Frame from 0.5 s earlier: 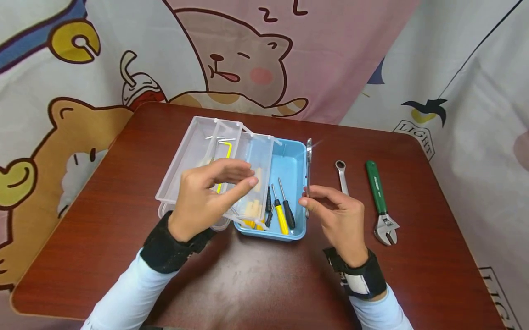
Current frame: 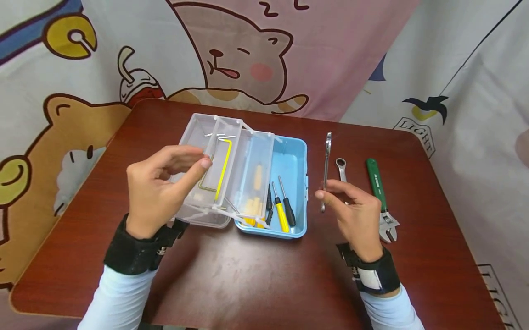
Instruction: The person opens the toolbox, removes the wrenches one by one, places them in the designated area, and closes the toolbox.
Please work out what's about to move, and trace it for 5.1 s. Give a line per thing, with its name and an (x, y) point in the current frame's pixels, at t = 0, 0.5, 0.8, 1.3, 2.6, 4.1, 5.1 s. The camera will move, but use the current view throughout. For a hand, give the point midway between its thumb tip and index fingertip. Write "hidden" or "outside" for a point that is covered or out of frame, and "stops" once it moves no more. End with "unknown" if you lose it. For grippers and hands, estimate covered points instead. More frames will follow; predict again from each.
silver open-end wrench: (326, 172) (353, 165) (369, 165) (401, 165) (415, 184) (413, 197) (414, 200)
left hand: (201, 158) (151, 153) (132, 154) (128, 154) (135, 156) stops
right hand: (323, 189) (350, 182) (366, 180) (398, 175) (420, 196) (420, 209) (422, 213)

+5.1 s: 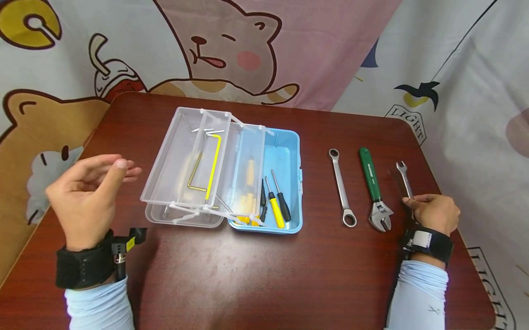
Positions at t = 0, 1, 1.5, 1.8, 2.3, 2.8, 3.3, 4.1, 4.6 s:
silver open-end wrench: (408, 190) (405, 196) stops
left hand: (116, 160) (116, 159) (116, 160) (116, 159) (129, 164) (145, 178) (149, 190) (148, 190) (144, 176)
right hand: (415, 202) (412, 207) (411, 207) (412, 208) (385, 177) (338, 173) (324, 179) (319, 182) (320, 183)

